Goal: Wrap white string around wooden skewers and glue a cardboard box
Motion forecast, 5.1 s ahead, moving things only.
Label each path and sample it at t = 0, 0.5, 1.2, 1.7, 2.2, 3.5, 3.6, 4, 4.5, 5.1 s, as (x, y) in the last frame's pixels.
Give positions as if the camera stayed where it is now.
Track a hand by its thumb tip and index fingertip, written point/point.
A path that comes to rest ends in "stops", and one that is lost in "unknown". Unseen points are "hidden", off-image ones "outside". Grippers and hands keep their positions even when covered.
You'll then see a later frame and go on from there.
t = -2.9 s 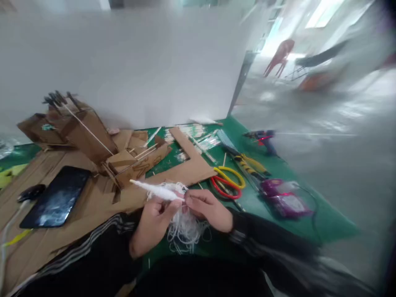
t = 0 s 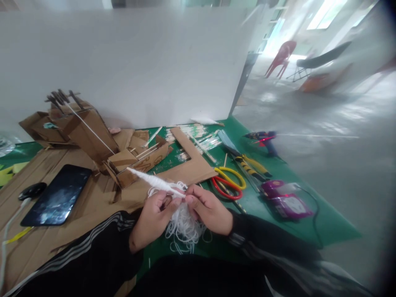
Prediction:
wooden skewer wrapped in white string: (158, 183) (156, 190) (166, 173) (156, 186) (153, 189) (154, 188) (154, 187) (155, 189) (157, 190) (160, 188)
tangled bundle of white string: (183, 223) (183, 223) (183, 221) (182, 223) (182, 222) (183, 221) (183, 221) (182, 217) (181, 214) (181, 214)
left hand: (179, 200)/(181, 195) (174, 197)/(179, 196) (178, 197)/(184, 187) (179, 197)/(181, 193) (179, 194)/(181, 191) (176, 192)/(180, 188) (177, 192)/(180, 189) (177, 193)/(178, 189) (174, 193)/(175, 189) (174, 192)/(174, 187)
right hand: (187, 195)/(188, 204) (190, 197)/(188, 213) (185, 194)/(184, 196) (180, 198)/(185, 201) (184, 196)/(187, 199) (186, 194)/(187, 197) (186, 194)/(186, 198) (188, 192)/(188, 195) (191, 190)/(190, 198) (191, 191)/(191, 193)

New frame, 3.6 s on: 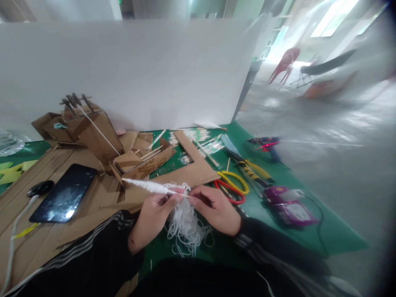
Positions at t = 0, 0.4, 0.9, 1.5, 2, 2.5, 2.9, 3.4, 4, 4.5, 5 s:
tangled bundle of white string: (186, 224) (185, 220) (184, 217) (184, 216) (183, 217) (183, 217) (183, 217) (182, 217) (180, 217) (178, 217) (176, 217)
right hand: (190, 197)/(189, 201) (191, 195)/(191, 198) (195, 193)/(193, 200) (195, 194)/(194, 196) (195, 193)/(197, 194) (194, 194)/(193, 195) (195, 194)/(192, 194) (195, 194)/(192, 202) (193, 195)/(190, 195) (194, 194)/(192, 200) (193, 195)/(191, 199)

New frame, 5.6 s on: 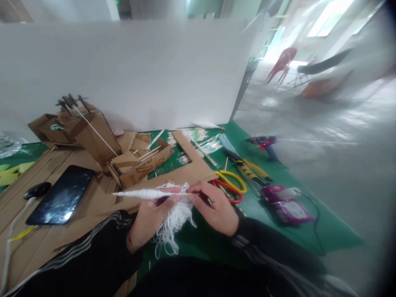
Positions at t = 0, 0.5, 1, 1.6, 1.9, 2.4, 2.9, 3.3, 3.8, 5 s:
wooden skewer wrapped in white string: (153, 194) (152, 195) (152, 196) (151, 199) (151, 198) (157, 193) (160, 186) (161, 183) (181, 160) (159, 168)
tangled bundle of white string: (173, 217) (173, 217) (173, 217) (172, 217) (173, 217) (181, 206) (182, 199) (184, 204) (195, 207) (177, 213)
left hand: (178, 196)/(179, 190) (178, 197)/(179, 191) (178, 196)/(179, 192) (178, 198)/(180, 192) (178, 198)/(179, 194) (183, 211)/(176, 184) (173, 207)/(183, 200) (176, 215)/(180, 222) (188, 228)/(192, 219) (168, 197)/(175, 187)
right hand: (191, 195)/(188, 196) (191, 194)/(189, 199) (192, 194)/(190, 201) (191, 196)/(187, 198) (190, 196)/(188, 200) (196, 189)/(193, 195) (200, 182)/(196, 190) (197, 181)/(195, 190) (212, 170)/(210, 183) (196, 172)/(193, 183)

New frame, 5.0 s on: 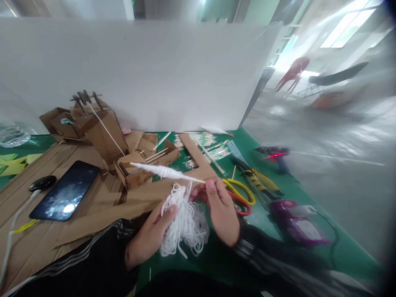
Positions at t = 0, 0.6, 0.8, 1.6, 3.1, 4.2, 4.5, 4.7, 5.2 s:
wooden skewer wrapped in white string: (168, 172) (173, 171) (168, 177) (165, 180) (163, 180) (163, 181) (168, 175) (166, 177) (170, 174)
tangled bundle of white string: (184, 222) (185, 216) (185, 217) (185, 221) (188, 235) (190, 234) (192, 232) (190, 235) (189, 235)
left hand: (176, 205)/(182, 193) (168, 198)/(166, 200) (182, 209)/(178, 196) (190, 225)/(182, 200) (184, 207)/(182, 197) (186, 229)/(191, 227) (185, 219)/(187, 222) (186, 217)/(185, 222) (189, 225)/(196, 226)
right hand: (208, 181)/(203, 192) (207, 178)/(206, 193) (205, 181)/(202, 196) (203, 183)/(199, 198) (203, 186)/(199, 203) (202, 189)/(197, 198) (206, 185)/(201, 194) (204, 185)/(199, 196) (207, 182)/(203, 195)

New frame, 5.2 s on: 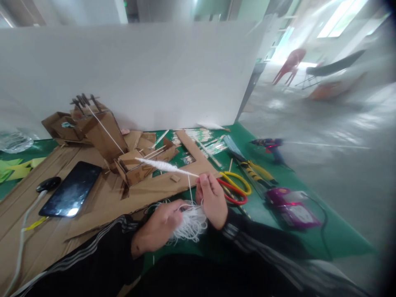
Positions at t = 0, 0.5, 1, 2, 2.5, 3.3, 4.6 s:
wooden skewer wrapped in white string: (168, 167) (165, 169) (163, 173) (158, 181) (157, 181) (160, 178) (172, 175)
tangled bundle of white string: (187, 222) (187, 223) (188, 227) (186, 225) (185, 225) (184, 223) (180, 216)
left hand: (187, 212)/(194, 214) (186, 205)/(186, 213) (188, 214)/(188, 218) (190, 219)/(192, 201) (188, 213)/(191, 204) (186, 209)/(188, 204) (177, 205)/(170, 224)
right hand: (202, 172)/(200, 185) (200, 174)/(198, 186) (199, 175)/(196, 187) (192, 180)/(191, 191) (191, 181)/(189, 193) (194, 179)/(192, 190) (204, 176)/(202, 186)

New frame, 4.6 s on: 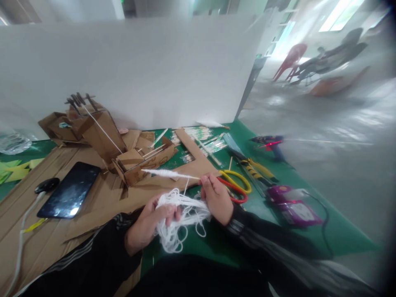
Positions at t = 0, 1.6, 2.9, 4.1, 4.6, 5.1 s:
wooden skewer wrapped in white string: (171, 174) (163, 209) (133, 197) (146, 207) (144, 219) (132, 192)
tangled bundle of white string: (178, 216) (176, 229) (191, 217) (192, 217) (194, 222) (191, 218)
left hand: (175, 205)/(168, 224) (177, 206)/(163, 187) (160, 189)/(169, 201) (172, 198)/(174, 192) (173, 201)/(174, 186) (162, 189)/(162, 187)
right hand: (203, 175)/(201, 186) (197, 198)/(200, 211) (210, 186)/(211, 196) (202, 179)/(202, 184) (173, 217)/(172, 200) (241, 181)/(227, 176)

